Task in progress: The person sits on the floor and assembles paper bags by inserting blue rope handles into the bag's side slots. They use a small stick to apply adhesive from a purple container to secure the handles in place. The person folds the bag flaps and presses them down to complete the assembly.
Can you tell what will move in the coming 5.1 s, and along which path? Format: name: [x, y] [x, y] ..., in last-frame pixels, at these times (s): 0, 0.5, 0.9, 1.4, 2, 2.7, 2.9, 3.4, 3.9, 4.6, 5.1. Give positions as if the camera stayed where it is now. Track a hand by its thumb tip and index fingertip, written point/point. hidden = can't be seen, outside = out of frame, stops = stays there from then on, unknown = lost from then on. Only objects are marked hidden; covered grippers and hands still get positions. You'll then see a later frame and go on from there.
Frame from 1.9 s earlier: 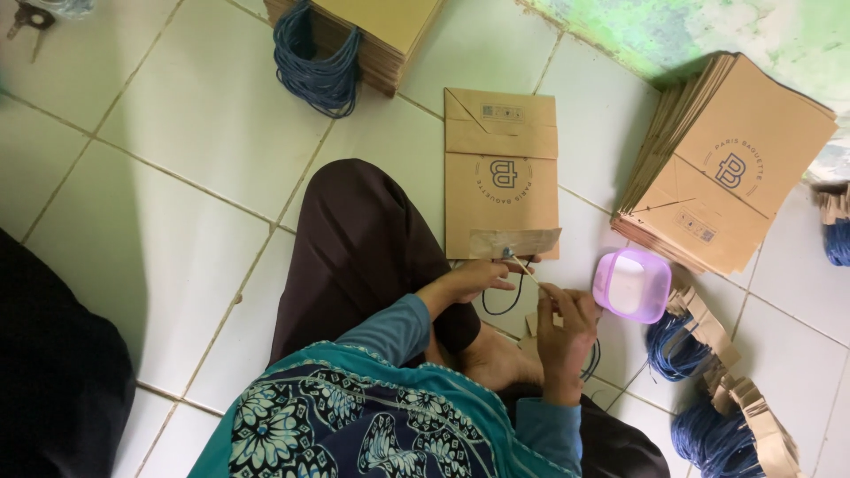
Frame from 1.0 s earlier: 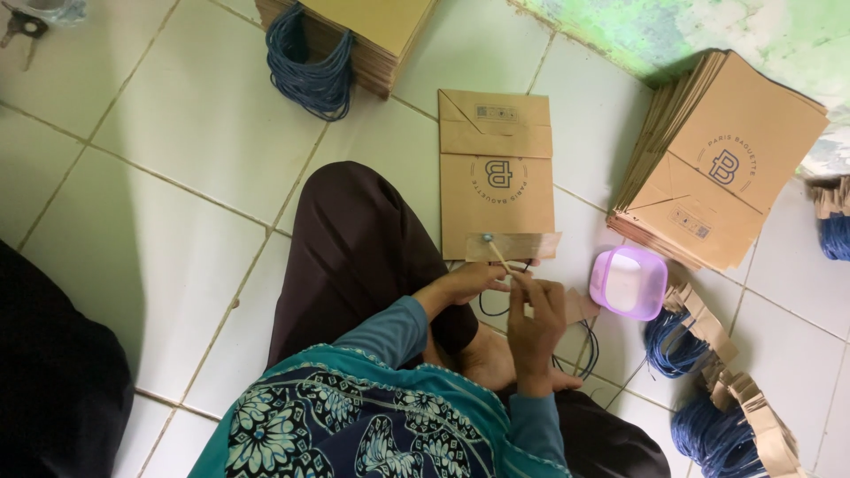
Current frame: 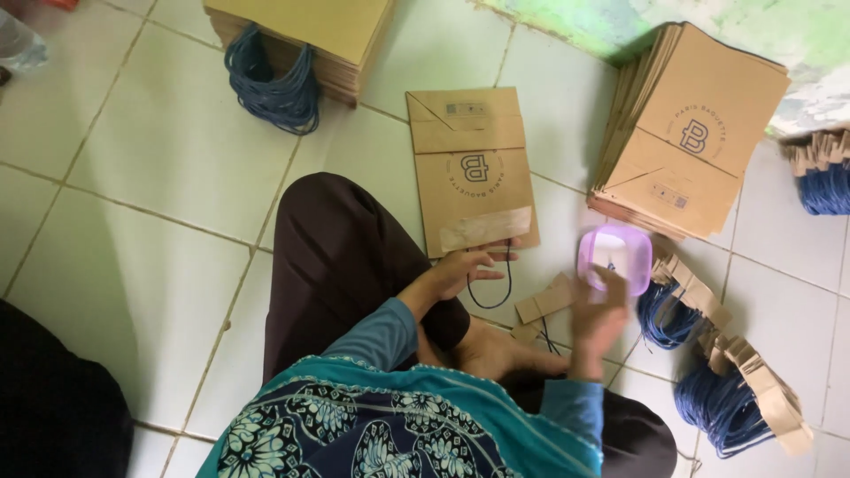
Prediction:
brown paper bag with logo: [471, 170] [471, 170] [477, 163] [493, 152] stops
blue rope handle with paper tab: [487, 250] [588, 254] [709, 282] [540, 247] [521, 221] [525, 227] [526, 228] [526, 229] stops
left hand: [494, 263]/[511, 231] [525, 286]/[524, 247] [478, 245]/[494, 207] [492, 205]/[490, 205] [490, 206]/[488, 208] [490, 221]/[488, 222] [492, 218]/[489, 220] [492, 219]/[489, 220] [491, 219]/[489, 219] [490, 225]/[494, 221] [490, 225]/[487, 225]
right hand: [588, 278]/[595, 268] [567, 267]/[561, 263] [645, 298]/[653, 289] [522, 281]/[524, 258] [542, 262]/[537, 249] [516, 254]/[514, 245] stops

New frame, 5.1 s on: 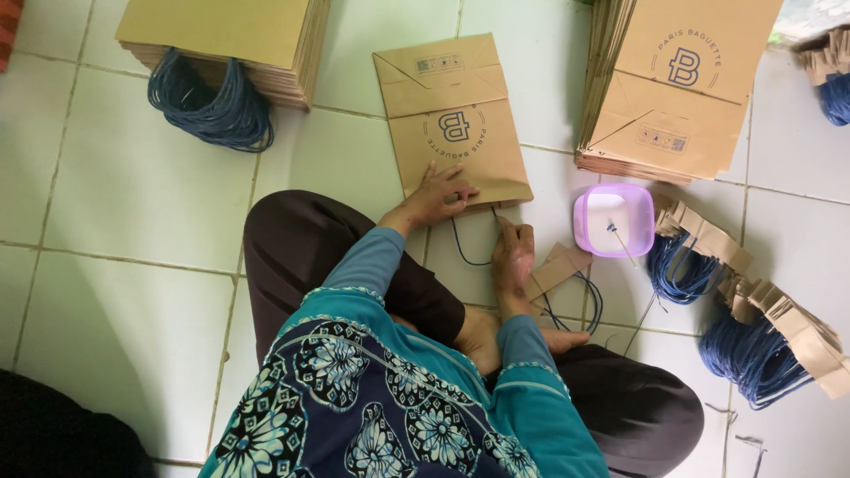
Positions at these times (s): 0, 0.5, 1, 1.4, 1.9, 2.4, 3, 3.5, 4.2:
left hand: [467, 204]/[465, 204] [468, 204]/[465, 203] [468, 205]/[464, 204] [466, 206]/[463, 205] [467, 207]/[464, 204] [466, 214]/[479, 185] [461, 205]/[465, 178] stops
right hand: [507, 229]/[500, 220] [459, 234]/[455, 224] [459, 231]/[457, 225] [504, 221]/[500, 216] [506, 220]/[498, 212] [464, 219]/[470, 196] [457, 221]/[467, 194] [460, 207]/[480, 179] [454, 211]/[470, 185]

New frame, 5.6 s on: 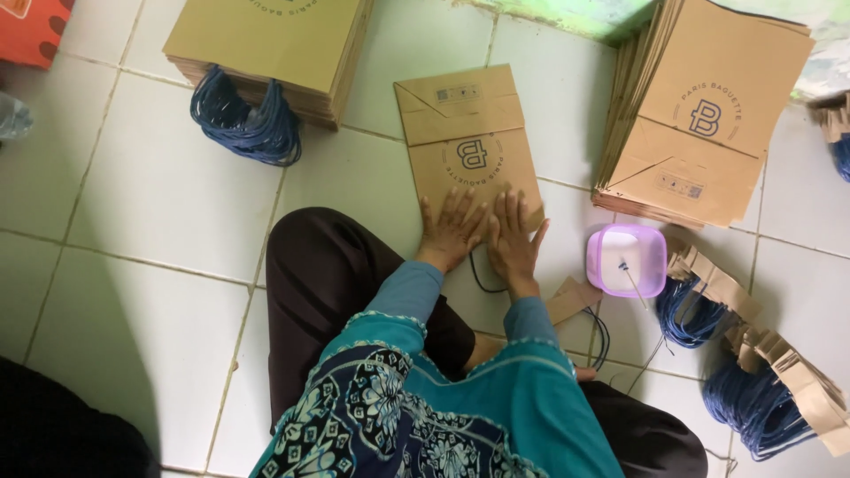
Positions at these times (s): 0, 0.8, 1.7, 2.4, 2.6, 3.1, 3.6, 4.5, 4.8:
blue rope handle with paper tab: [575, 312] [575, 312] [570, 310] [659, 342] [694, 345] [526, 292] [516, 285] [475, 259] [491, 278]
left hand: [480, 236]/[485, 204] [479, 235]/[486, 207] [496, 229]/[495, 207] [531, 357]/[543, 347] [531, 353]/[543, 342] [522, 304]/[548, 292] [506, 272]/[523, 240] [471, 257]/[466, 281] [479, 263]/[510, 261]
right hand: [491, 219]/[501, 194] [475, 229]/[491, 207] [558, 333]/[559, 325] [673, 357]/[673, 358] [697, 371]/[696, 374] [509, 313]/[509, 319] [645, 294]/[654, 288] [648, 289]/[650, 284] [656, 291]/[661, 285]

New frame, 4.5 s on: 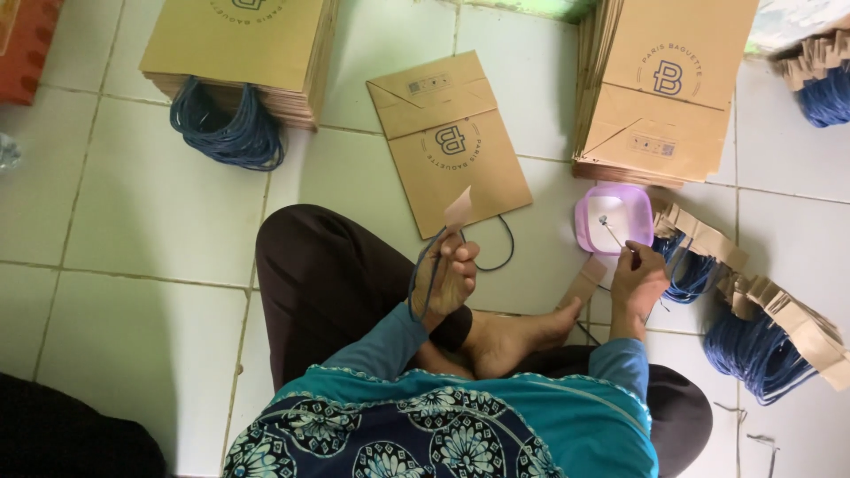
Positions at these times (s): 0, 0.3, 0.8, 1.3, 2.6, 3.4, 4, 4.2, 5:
thin glue stick with blue tip: [614, 235] [624, 233] [620, 236] [542, 241] [483, 249] [529, 243] [527, 241] [534, 243] [490, 245]
blue rope handle with paper tab: [449, 230] [467, 245] [480, 245] [483, 247] stops
left hand: [447, 230]/[443, 251] [455, 234]/[482, 227] [475, 246]/[507, 224] [492, 240]/[512, 230] [500, 245]/[516, 234] [498, 241]/[515, 226] [494, 243]/[515, 230] [496, 240]/[516, 226] [516, 243]/[507, 252]
right hand: [628, 248]/[629, 243] [635, 249]/[639, 242] [633, 255]/[631, 250] [564, 262]/[561, 260] [504, 264]/[505, 267] [546, 270]/[542, 259] [549, 270]/[544, 263] [549, 272]/[545, 264] [516, 271]/[513, 267]

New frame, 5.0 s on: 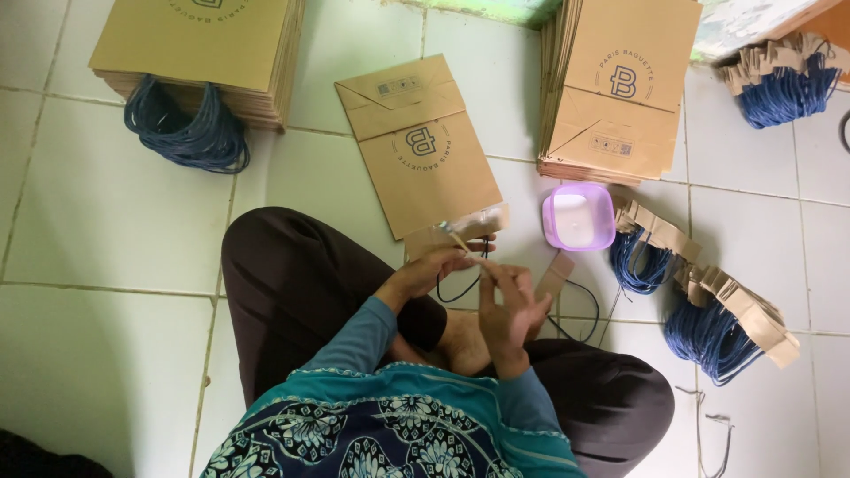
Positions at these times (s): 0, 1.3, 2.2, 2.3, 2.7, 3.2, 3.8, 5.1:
thin glue stick with blue tip: [461, 244] [507, 244] [482, 251] [484, 249] [509, 241] [511, 240] [449, 259] [459, 252]
left hand: [485, 240]/[478, 250] [464, 248]/[486, 239] [462, 249]/[483, 237] [464, 253]/[484, 233] [463, 253]/[484, 233] [463, 250]/[485, 237] [467, 262]/[486, 236] [472, 261]/[484, 243]
right hand: [487, 269]/[483, 265] [527, 267]/[525, 261] [500, 277]/[495, 271] [504, 275]/[501, 269] [529, 273]/[526, 275] [532, 273]/[529, 279] [476, 278]/[477, 273] [483, 272]/[481, 269]

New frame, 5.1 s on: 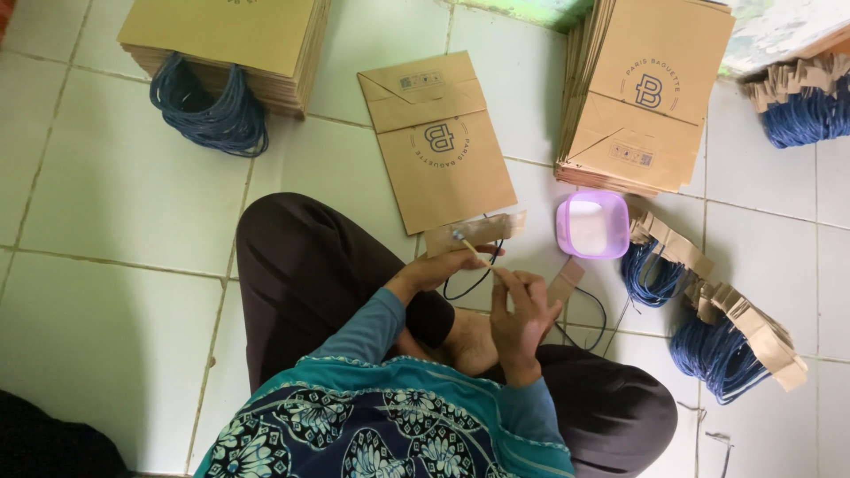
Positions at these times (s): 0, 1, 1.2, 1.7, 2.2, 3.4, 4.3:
thin glue stick with blue tip: [475, 252] [461, 257] [477, 250] [487, 253] [482, 251] [496, 253] [486, 250]
left hand: [487, 262]/[500, 245] [492, 262]/[485, 256] [498, 258]/[493, 254] [510, 268]/[504, 257] [508, 255]/[499, 248] [503, 253]/[501, 244] [478, 265]/[500, 232]
right hand: [499, 274]/[496, 271] [489, 266]/[490, 273] [502, 273]/[498, 269] [516, 269]/[508, 262] [513, 269]/[502, 264] [524, 270]/[516, 265] [515, 265]/[509, 263]

